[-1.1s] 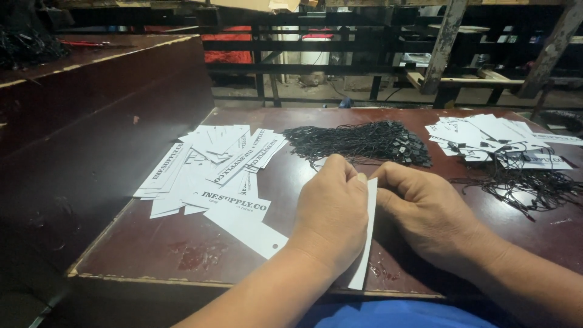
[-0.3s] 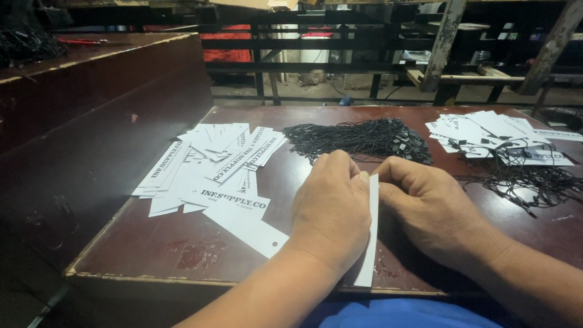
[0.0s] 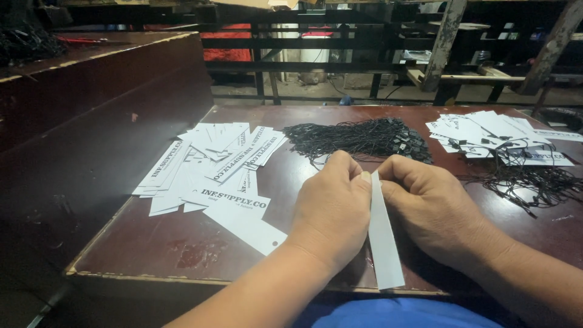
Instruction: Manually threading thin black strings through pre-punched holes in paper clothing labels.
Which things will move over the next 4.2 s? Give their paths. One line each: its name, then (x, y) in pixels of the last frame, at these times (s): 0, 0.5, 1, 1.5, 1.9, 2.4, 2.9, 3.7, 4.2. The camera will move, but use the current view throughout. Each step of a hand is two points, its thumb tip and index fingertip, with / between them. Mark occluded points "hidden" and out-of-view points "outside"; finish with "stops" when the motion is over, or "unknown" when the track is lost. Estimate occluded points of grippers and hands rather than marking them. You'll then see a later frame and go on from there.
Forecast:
white paper clothing label: (383, 233) (389, 232) (384, 227) (396, 226) (390, 209) (387, 210) (391, 209) (456, 194) (478, 193)
thin black tag string: hidden hidden hidden hidden (355, 168) (346, 167) (348, 164) (430, 161) hidden
left hand: (360, 175)/(356, 188) (359, 174)/(359, 191) (358, 173)/(356, 189) (354, 175)/(355, 189) (334, 159)/(339, 172) (323, 162)/(316, 165) (310, 153)/(306, 160) (294, 153)/(292, 152) (304, 156)/(296, 148)
right hand: (372, 184)/(375, 202) (375, 182)/(375, 199) (380, 177)/(371, 196) (373, 188)/(361, 195) (380, 186)/(366, 185) (381, 190)/(365, 189) (378, 188)/(365, 187) (443, 177)/(433, 173) (479, 173)/(459, 167)

